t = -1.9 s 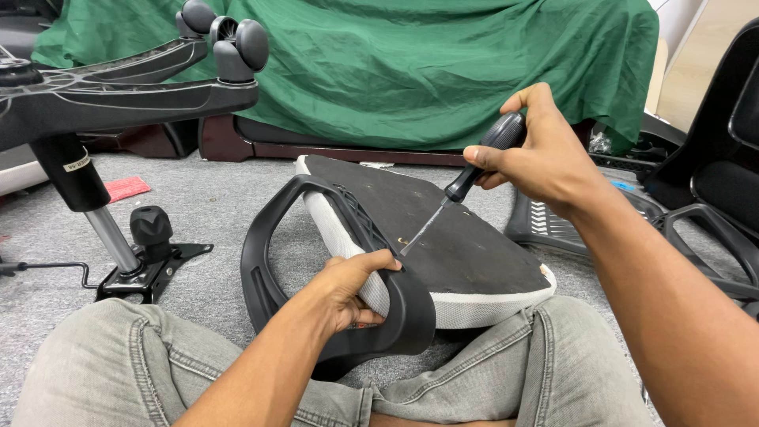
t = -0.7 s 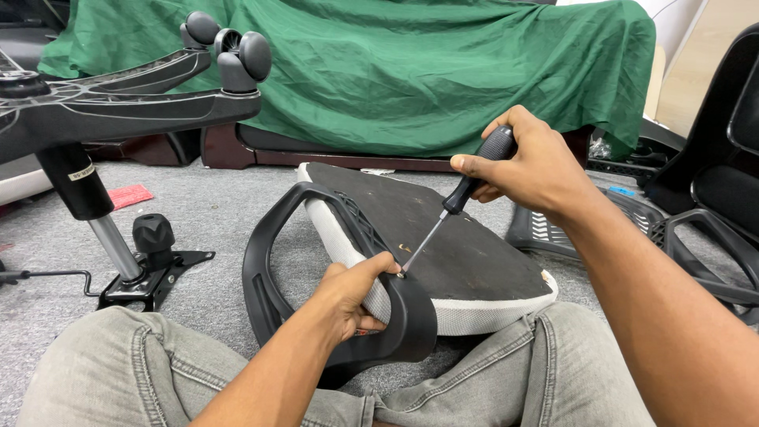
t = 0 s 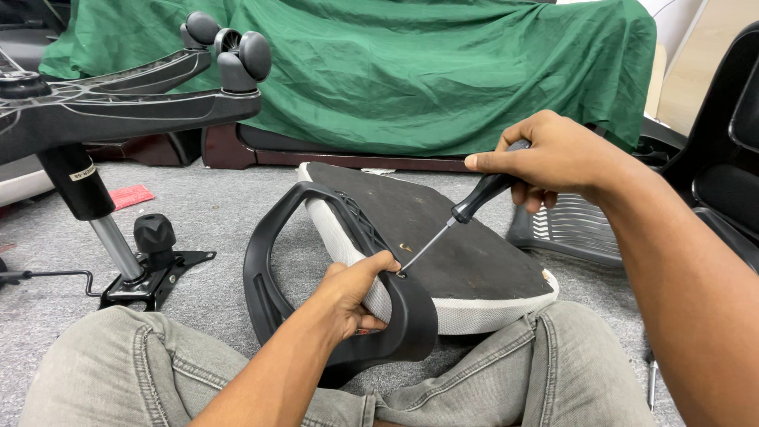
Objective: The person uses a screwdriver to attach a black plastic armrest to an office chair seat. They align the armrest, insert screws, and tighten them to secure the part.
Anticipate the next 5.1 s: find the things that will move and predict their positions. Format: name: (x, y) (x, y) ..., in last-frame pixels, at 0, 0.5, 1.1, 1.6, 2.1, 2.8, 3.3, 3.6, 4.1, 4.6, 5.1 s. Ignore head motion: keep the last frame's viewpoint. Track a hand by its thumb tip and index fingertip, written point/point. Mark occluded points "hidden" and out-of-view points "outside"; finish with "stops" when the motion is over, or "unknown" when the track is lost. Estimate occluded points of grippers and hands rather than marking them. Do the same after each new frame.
black-handled screwdriver: (466, 209) (470, 213) (469, 212) (467, 214) (461, 201) (456, 197) (453, 194) (452, 196) (447, 196) (457, 204) (453, 200)
right hand: (467, 162)/(506, 181) (484, 185)/(494, 191) (486, 201)/(497, 196) (478, 188)/(495, 202) (473, 169)/(488, 179) (469, 163)/(471, 172) (450, 165)/(472, 171) (460, 170)/(460, 156) (458, 163)/(464, 156) (464, 163)/(485, 171) (458, 167)/(476, 171)

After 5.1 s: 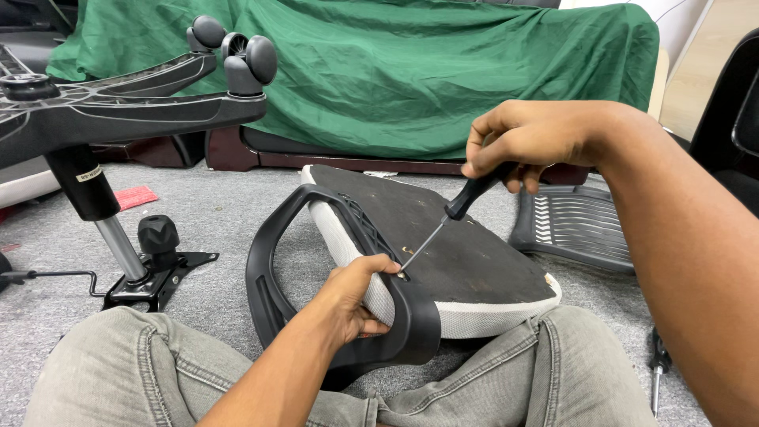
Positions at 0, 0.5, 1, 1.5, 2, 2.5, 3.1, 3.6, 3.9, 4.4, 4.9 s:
right hand: (466, 170)/(483, 174) (471, 169)/(472, 155) (467, 160)/(492, 171) (470, 158)/(478, 165) (468, 169)/(475, 163) (470, 158)/(490, 170) (463, 170)/(487, 176) (467, 175)/(477, 174) (469, 166)/(475, 167) (470, 174)/(474, 161) (466, 175)/(488, 168)

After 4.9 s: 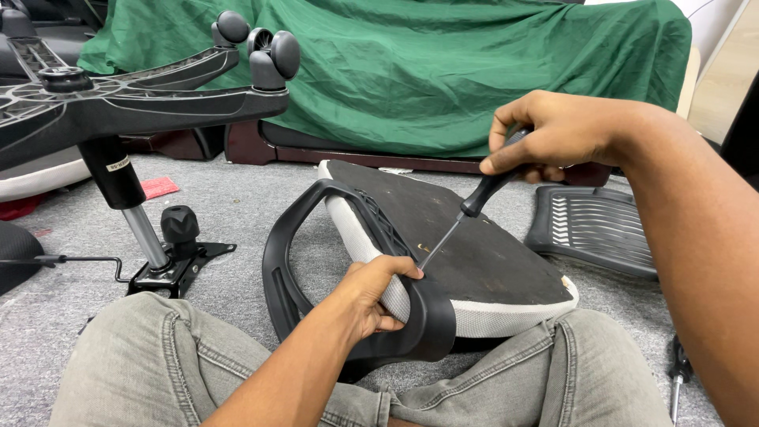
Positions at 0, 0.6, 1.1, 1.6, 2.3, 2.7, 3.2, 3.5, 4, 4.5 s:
right hand: (483, 173)/(506, 166) (484, 176)/(499, 168) (475, 159)/(499, 160) (486, 166)/(505, 174) (489, 183)/(497, 180) (493, 171)/(519, 192) (501, 177)/(507, 181) (495, 167)/(527, 196) (496, 180)/(517, 186) (488, 181)/(510, 186)

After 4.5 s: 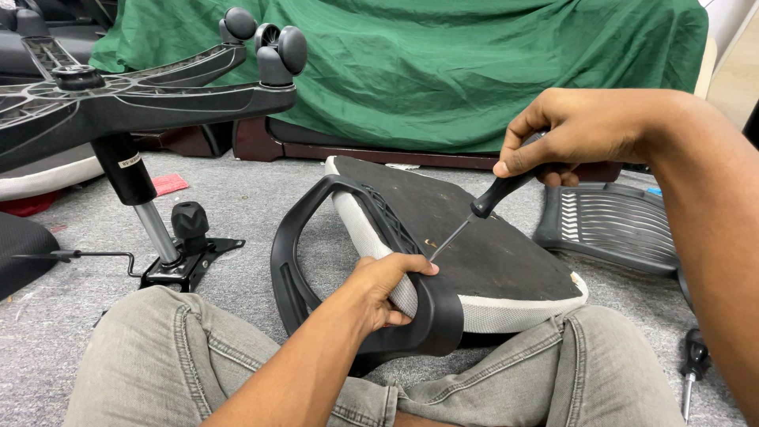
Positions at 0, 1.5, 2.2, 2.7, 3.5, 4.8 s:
left hand: (430, 271)/(416, 276) (430, 271)/(421, 274) (429, 269)/(418, 272) (428, 269)/(414, 275) (431, 267)/(419, 273) (434, 265)/(381, 270)

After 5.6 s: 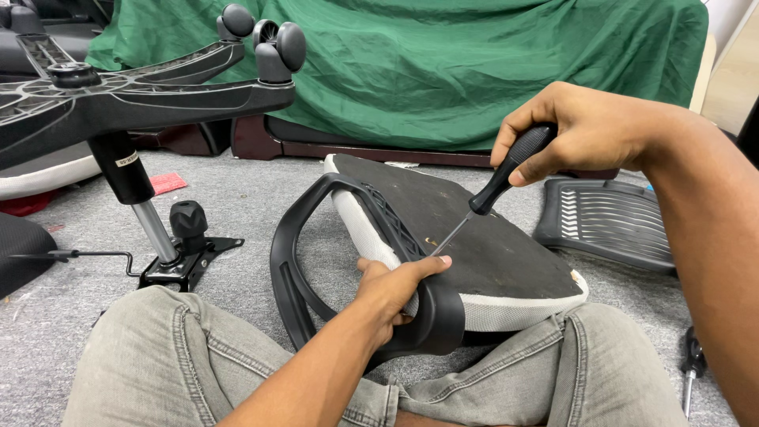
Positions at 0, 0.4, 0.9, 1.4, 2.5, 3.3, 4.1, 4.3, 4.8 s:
black-handled screwdriver: (485, 199) (469, 195) (469, 197) (466, 198) (473, 193) (474, 189) (469, 189) (468, 186) (475, 183)
left hand: (441, 264)/(353, 268) (440, 267)/(361, 270) (436, 265)/(370, 269) (439, 268)/(376, 273) (439, 278)/(354, 270) (436, 281)/(359, 268) (437, 280)/(372, 270) (434, 280)/(375, 268) (429, 271)/(417, 277)
right hand: (505, 186)/(507, 174) (476, 176)/(485, 172) (473, 157)/(463, 152) (511, 78)/(496, 134) (474, 138)/(494, 147) (477, 131)/(493, 142) (470, 117)/(501, 128) (468, 115)/(495, 127) (515, 69)/(512, 111)

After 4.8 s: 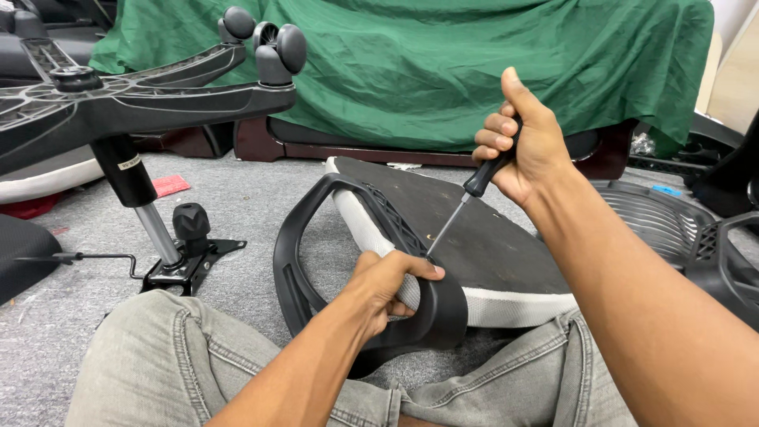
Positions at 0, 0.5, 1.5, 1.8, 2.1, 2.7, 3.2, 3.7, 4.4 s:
left hand: (433, 272)/(421, 279) (440, 269)/(429, 276) (449, 275)/(429, 279) (450, 284)/(430, 286) (449, 284)/(430, 288) (448, 283)/(433, 287) (451, 286)/(434, 290) (459, 265)/(433, 281) (459, 272)/(404, 282)
right hand: (517, 68)/(515, 110) (497, 95)/(489, 111) (515, 96)/(497, 119) (494, 93)/(501, 123) (495, 102)/(505, 124) (500, 109)/(503, 131) (478, 104)/(494, 124) (496, 105)/(512, 127) (484, 106)/(498, 128)

